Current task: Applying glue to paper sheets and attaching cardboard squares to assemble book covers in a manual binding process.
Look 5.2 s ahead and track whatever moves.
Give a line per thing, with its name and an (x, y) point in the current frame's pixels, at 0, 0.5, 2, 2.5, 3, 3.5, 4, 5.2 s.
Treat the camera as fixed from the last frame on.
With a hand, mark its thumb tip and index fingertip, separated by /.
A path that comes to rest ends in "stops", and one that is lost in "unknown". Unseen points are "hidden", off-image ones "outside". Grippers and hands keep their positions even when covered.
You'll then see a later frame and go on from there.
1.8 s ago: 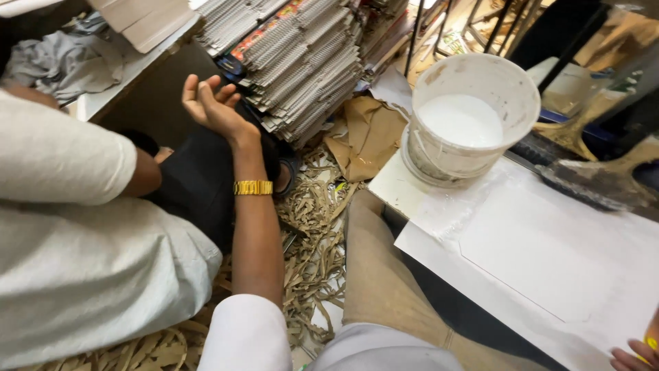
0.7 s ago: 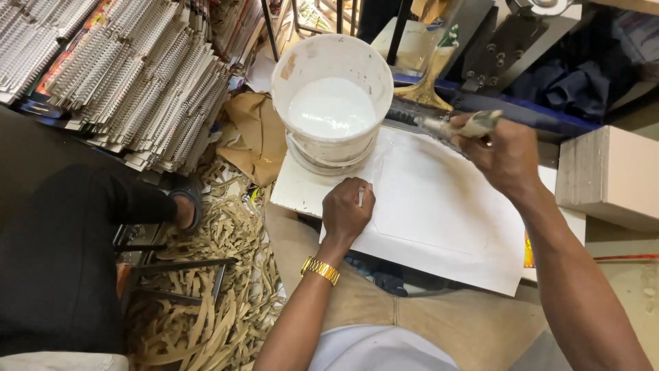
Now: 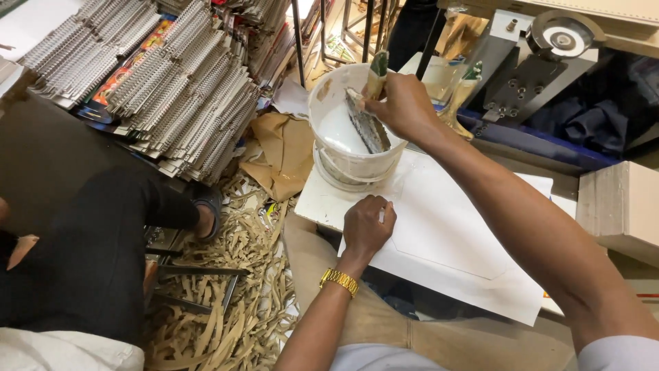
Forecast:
wide glue brush with green-tipped wooden handle: (373, 105) (452, 101) (572, 217) (539, 251) (469, 243) (444, 208) (454, 266) (536, 209)
left hand: (387, 205)/(384, 212) (387, 205)/(384, 214) (387, 198)/(381, 216) (388, 198)/(384, 213) (385, 196)/(385, 212) (374, 189)/(382, 204) (369, 187)/(380, 200) (384, 194)/(379, 209)
right hand: (363, 103)/(366, 98) (465, 83)/(457, 80) (548, 210)/(567, 210) (521, 248)/(532, 245) (452, 251)/(455, 239) (438, 219)/(438, 207) (438, 266)/(429, 256) (526, 201)/(543, 203)

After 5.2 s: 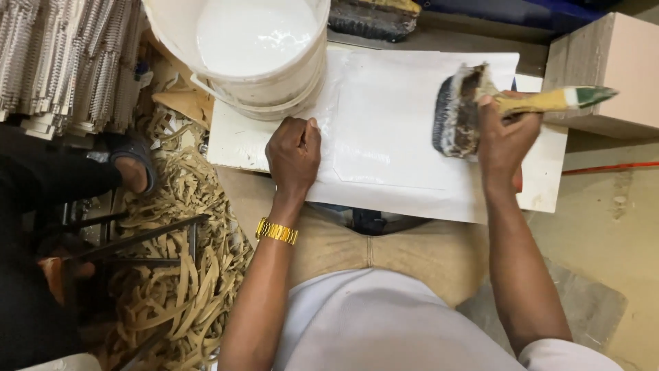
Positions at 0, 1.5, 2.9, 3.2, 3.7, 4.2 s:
wide glue brush with green-tipped wooden handle: (496, 105) (391, 236) (456, 38) stops
tan cardboard rectangle: (633, 67) (633, 67) (633, 67) outside outside (635, 101)
right hand: (486, 97)/(505, 95) (375, 227)/(368, 219) (553, 39)/(586, 23) (589, 78)/(624, 85) (622, 78)/(634, 81) (652, 173)/outside

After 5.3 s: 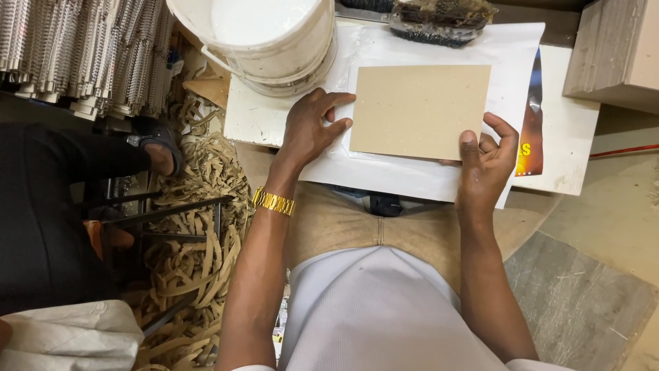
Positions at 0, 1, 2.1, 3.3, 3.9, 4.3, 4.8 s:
right hand: (473, 135)/(491, 122) (480, 133)/(483, 117) (470, 138)/(476, 121) stops

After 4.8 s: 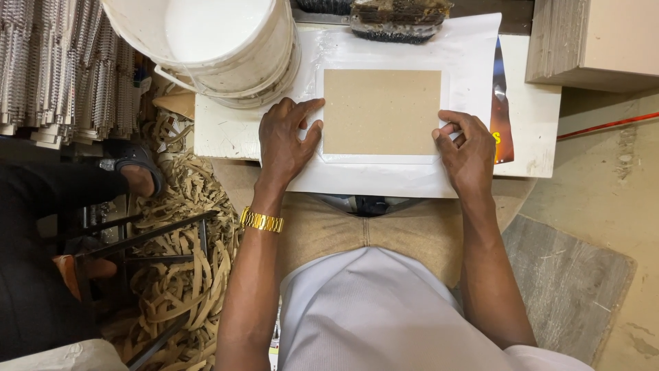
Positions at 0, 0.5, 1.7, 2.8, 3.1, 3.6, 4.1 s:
left hand: (318, 123)/(321, 106) (318, 119)/(321, 105) (359, 139)/(365, 106) (349, 114)/(362, 94) (321, 90)/(324, 79) stops
right hand: (439, 131)/(443, 114) (438, 131)/(442, 114) (411, 140)/(417, 111) (441, 99)/(437, 75) (443, 96)/(442, 76) (450, 89)/(441, 77) (445, 96)/(442, 78)

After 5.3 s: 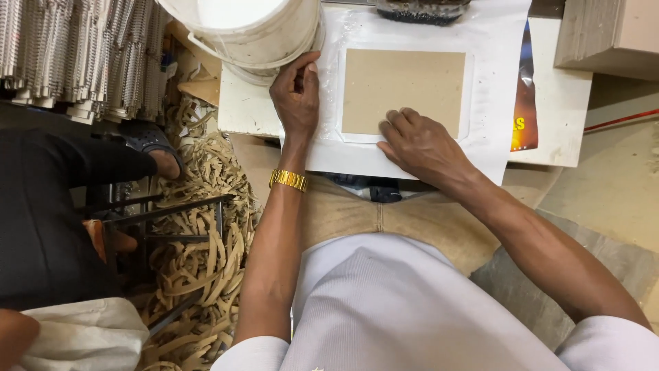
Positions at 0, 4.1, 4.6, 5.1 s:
tan cardboard rectangle: (403, 93) outside hidden hidden
white cover paper with clipped corners: (404, 93) outside hidden hidden
right hand: (381, 141)/(389, 126) (394, 86)/(395, 56) (392, 242)/(404, 197) (468, 184)/(447, 96)

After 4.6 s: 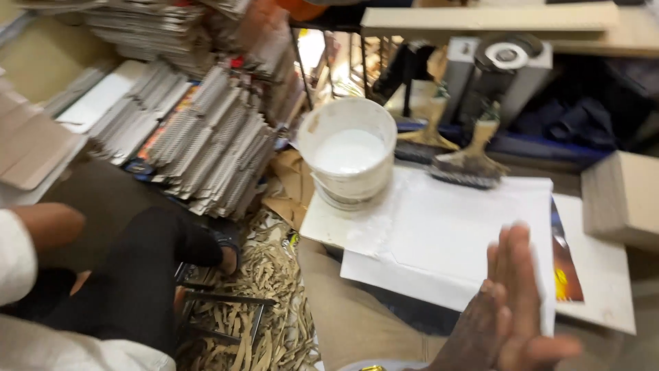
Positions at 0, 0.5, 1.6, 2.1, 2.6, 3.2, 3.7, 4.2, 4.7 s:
wide glue brush with green-tipped wooden handle: (474, 157) (474, 157) (361, 94) (358, 106) (445, 143) (450, 182) (486, 213) (546, 252) (469, 307)
left hand: (550, 355)/(505, 265) (454, 313)/(476, 286) (369, 210)/(368, 228) stops
right hand: (428, 357)/(440, 311) (487, 290)/(471, 230) (354, 95)/(358, 83) (351, 109)/(350, 100) (427, 144)/(426, 137) (440, 185)/(447, 171) (476, 209)/(497, 205) (527, 245)/(554, 246) (459, 295)/(450, 285)

